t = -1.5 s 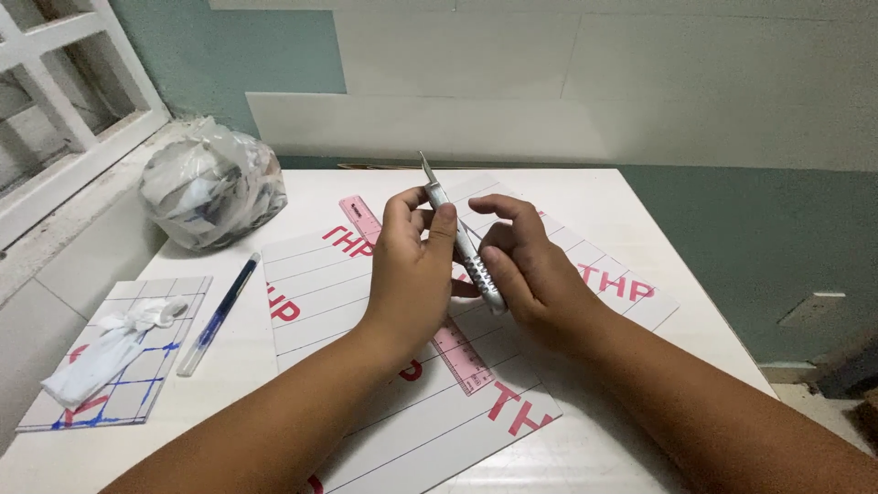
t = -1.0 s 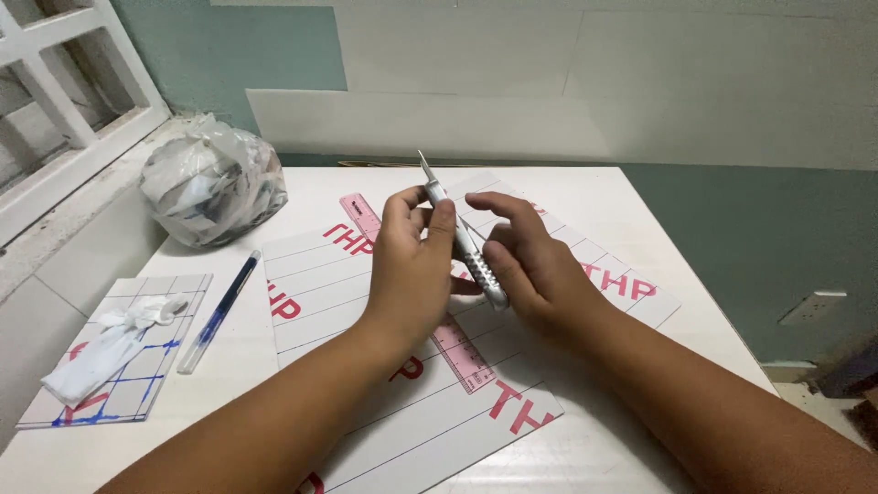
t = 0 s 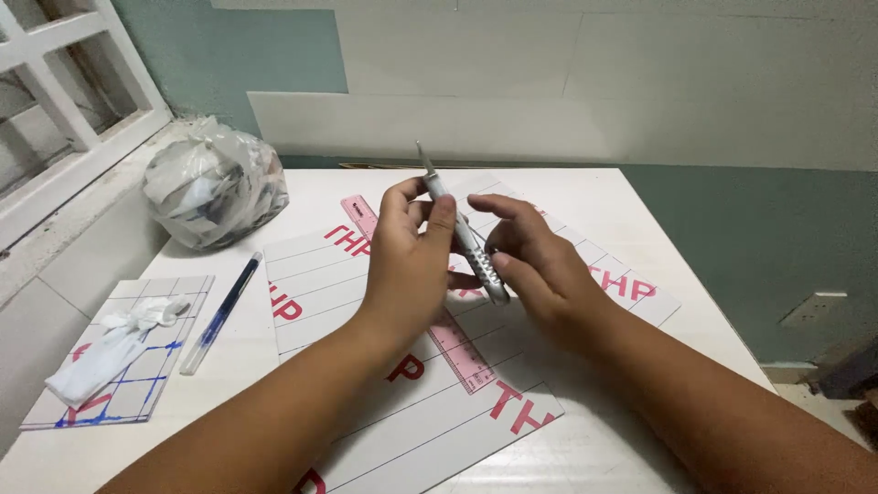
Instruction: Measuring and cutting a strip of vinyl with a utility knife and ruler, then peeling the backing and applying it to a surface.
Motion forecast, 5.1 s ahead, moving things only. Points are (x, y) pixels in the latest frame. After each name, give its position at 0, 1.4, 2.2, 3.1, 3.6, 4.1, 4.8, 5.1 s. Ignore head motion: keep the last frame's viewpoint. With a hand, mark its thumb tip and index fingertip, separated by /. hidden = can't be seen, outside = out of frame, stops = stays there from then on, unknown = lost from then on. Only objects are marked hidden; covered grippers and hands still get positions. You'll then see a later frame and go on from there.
grey utility knife: (464, 236) (480, 235) (551, 252) (503, 230) (522, 224) (393, 134) (50, 338) (83, 345)
left hand: (444, 197)/(439, 186) (475, 201)/(458, 174) (527, 278)/(537, 234) (509, 236)/(489, 172) (517, 259)/(515, 197) (407, 184)/(393, 103) (80, 304)/(47, 321) (112, 316)/(85, 337)
right hand: (506, 253)/(480, 199) (501, 235)/(479, 205) (508, 228)/(489, 216) (529, 245)/(499, 200) (535, 243)/(518, 220) (506, 238)/(494, 192) (472, 275)/(473, 279) (478, 271)/(480, 275)

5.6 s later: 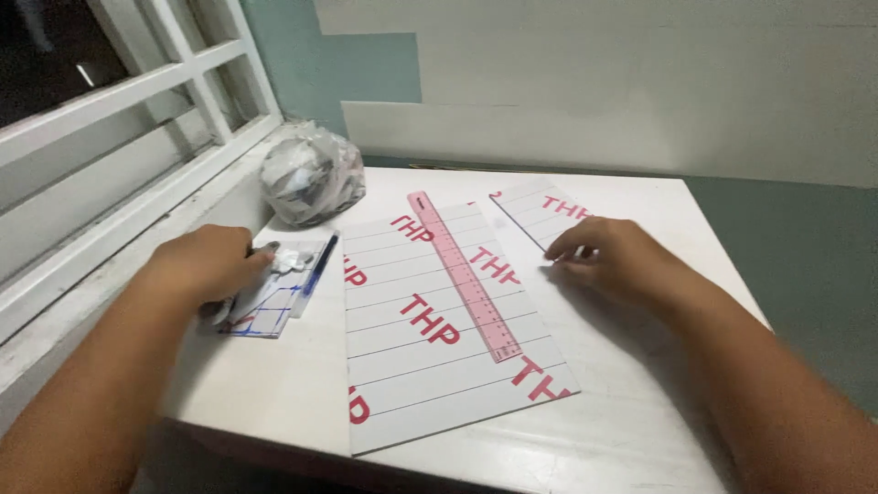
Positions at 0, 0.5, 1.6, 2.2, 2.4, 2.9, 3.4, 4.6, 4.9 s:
pink plastic ruler: (460, 272) (460, 272) (460, 272) (476, 312) (479, 311) (477, 303) (480, 309) (482, 310) (484, 315)
left hand: (266, 254)/(245, 256) (276, 240)/(252, 252) (493, 283)/(489, 255) (502, 292)/(517, 265) (505, 292)/(516, 263) (514, 287)/(515, 255) (514, 290)/(514, 264) (511, 294)/(524, 230) (514, 298)/(527, 245)
right hand: (568, 270)/(549, 256) (537, 273)/(545, 283) (544, 260)/(547, 262) (546, 267)/(540, 263) (547, 261)/(535, 260) (531, 261)/(519, 262) (527, 263)/(525, 272) (546, 231)/(545, 233) (565, 220)/(561, 222)

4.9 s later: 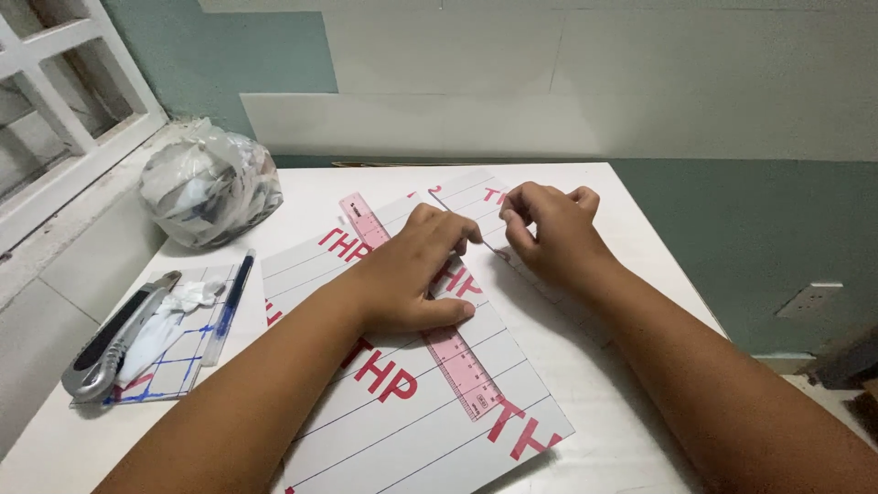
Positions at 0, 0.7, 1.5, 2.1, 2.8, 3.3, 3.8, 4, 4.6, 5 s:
narrow white vinyl strip: (487, 206) (487, 206) (487, 206) (487, 206) (565, 236) (531, 104) (516, 60) (532, 45) (540, 128) (552, 141)
pink plastic ruler: (440, 339) (422, 314) (403, 331) stops
left hand: (469, 311)/(476, 247) (448, 249)/(456, 241) (447, 246)/(448, 237) (302, 216)/(306, 215) (431, 265)/(404, 232) (424, 212)/(394, 183) (449, 234)/(450, 194) (431, 227)/(438, 200) (351, 200)/(297, 112) (378, 198)/(396, 198)
right hand: (511, 216)/(507, 217) (495, 226)/(490, 224) (475, 225)/(465, 220) (537, 226)/(550, 221) (557, 253)/(629, 217) (582, 153)/(587, 160) (494, 191)/(494, 186) (501, 189)/(535, 152) (554, 164)/(536, 170) (572, 157)/(565, 179)

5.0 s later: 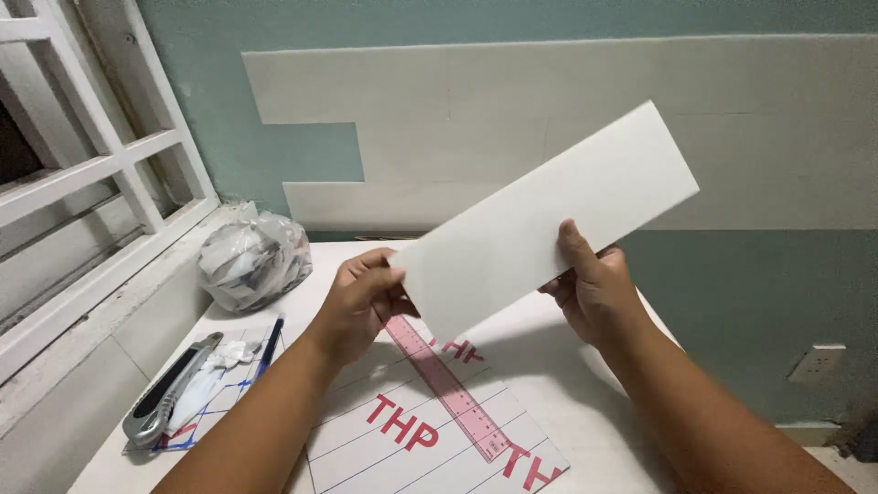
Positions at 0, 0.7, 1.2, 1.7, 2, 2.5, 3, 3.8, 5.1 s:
narrow white vinyl strip: (545, 222) (420, 235) (418, 231) (446, 266) (464, 280) (426, 217) (393, 193) (468, 238) (411, 226)
left hand: (399, 270)/(414, 270) (409, 259)/(402, 236) (395, 240)/(403, 224) (426, 264)/(448, 275) (440, 279)/(465, 294) (413, 248)/(409, 237) (386, 233)/(383, 231) (437, 267)/(441, 252) (393, 238)/(396, 228)
right hand: (566, 234)/(562, 252) (498, 339)/(477, 241) (507, 313)/(481, 237) (467, 402)/(435, 294) (538, 246)/(572, 192) (498, 284)/(497, 229) (506, 345)/(439, 290) (547, 275)/(566, 183) (510, 327)/(463, 259)

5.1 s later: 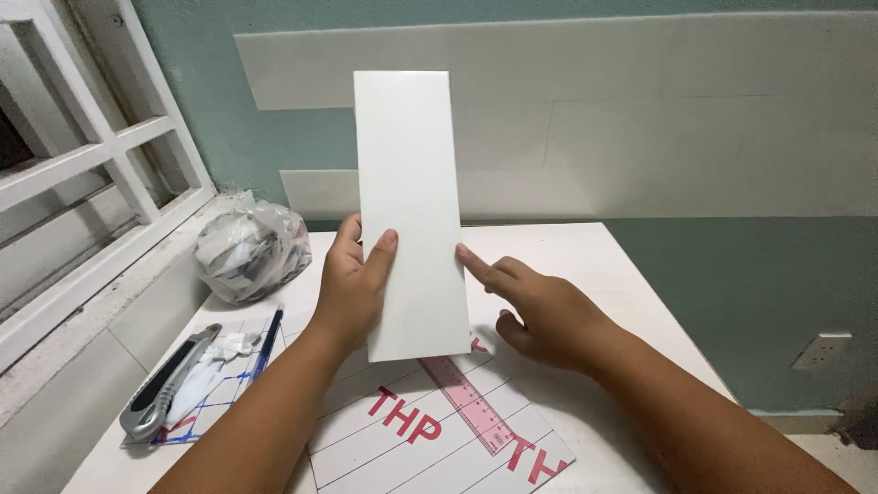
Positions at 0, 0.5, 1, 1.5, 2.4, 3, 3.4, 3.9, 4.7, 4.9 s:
narrow white vinyl strip: (410, 215) (394, 225) (366, 222) (377, 220) (469, 280) (478, 317) (461, 322) (461, 345) (447, 310) (447, 293)
left hand: (392, 228)/(395, 217) (376, 228)/(370, 217) (354, 224)/(345, 214) (367, 226)/(357, 215) (454, 281)/(463, 262) (471, 310)/(480, 292) (451, 316)/(463, 302) (445, 331)/(462, 318) (428, 303)/(439, 290) (433, 292)/(444, 278)
right hand: (512, 318)/(464, 249) (507, 328)/(456, 270) (497, 333)/(452, 309) (492, 312)/(463, 298) (568, 264)/(556, 180) (570, 211)/(581, 206) (587, 207)/(571, 216) (572, 231)/(572, 259) (571, 215)/(555, 209) (612, 201)/(580, 196)

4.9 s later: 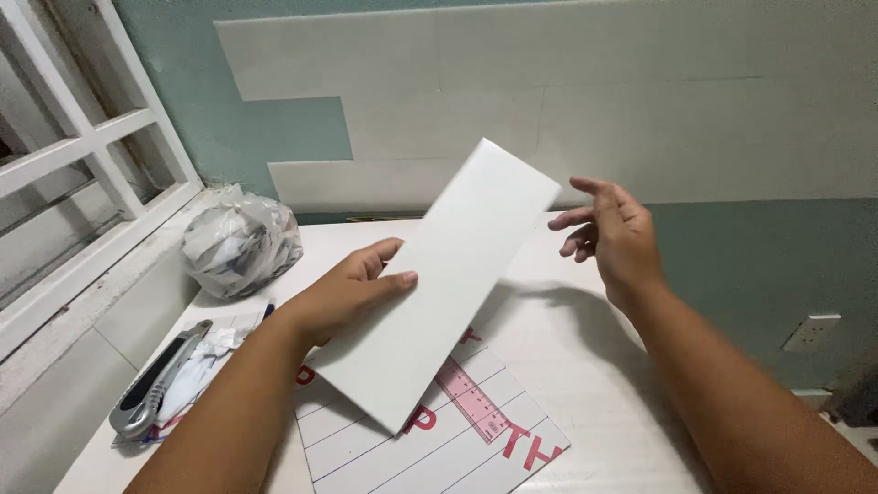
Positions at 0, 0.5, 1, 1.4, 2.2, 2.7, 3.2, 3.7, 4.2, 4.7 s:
narrow white vinyl strip: (442, 281) (458, 291) (426, 240) (397, 236) (487, 221) (486, 222) (477, 253) (478, 257) (481, 245) (467, 241)
left hand: (427, 280)/(439, 266) (441, 282)/(449, 267) (426, 246)/(408, 231) (398, 233)/(380, 221) (372, 248)/(375, 237) (366, 254)/(372, 241) (414, 267)/(390, 219) (404, 258)/(390, 234) (388, 238)/(376, 225) (432, 270)/(422, 209)
right hand: (606, 186)/(574, 182) (576, 196)/(590, 203) (470, 291)/(476, 285) (472, 336)/(484, 334) (601, 193)/(607, 188) (605, 189)/(611, 185) (577, 202)/(580, 199) (579, 201)/(583, 199) (590, 197)/(594, 193) (576, 197)/(582, 198)

